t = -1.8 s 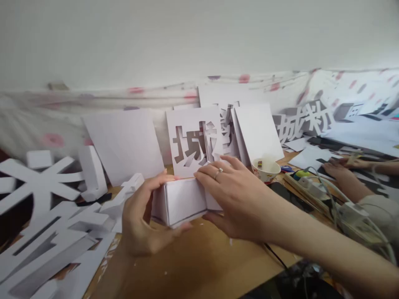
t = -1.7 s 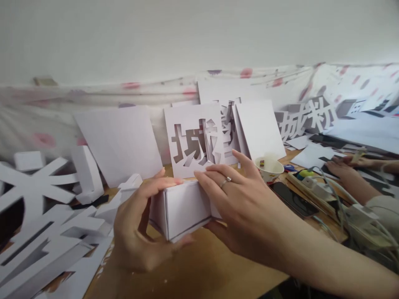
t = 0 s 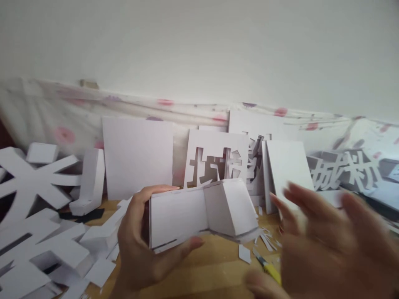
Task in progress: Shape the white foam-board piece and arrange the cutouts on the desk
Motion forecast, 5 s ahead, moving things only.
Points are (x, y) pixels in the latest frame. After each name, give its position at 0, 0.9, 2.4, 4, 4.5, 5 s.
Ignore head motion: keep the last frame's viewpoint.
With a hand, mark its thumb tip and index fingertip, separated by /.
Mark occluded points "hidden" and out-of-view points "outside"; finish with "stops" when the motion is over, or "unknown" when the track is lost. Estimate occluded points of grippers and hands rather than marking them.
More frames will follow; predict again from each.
white angled foam-board piece: (203, 214) (212, 211) (214, 199) stops
left hand: (198, 229)/(170, 191) (194, 226)/(182, 188) (197, 220)/(180, 186) (195, 216)/(175, 181) unknown

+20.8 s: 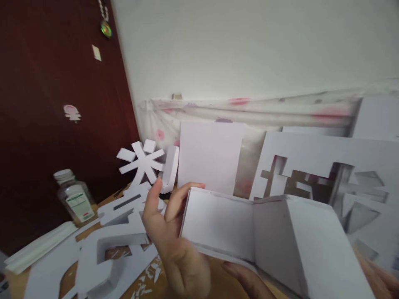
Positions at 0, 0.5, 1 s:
white angled foam-board piece: hidden (222, 254) outside

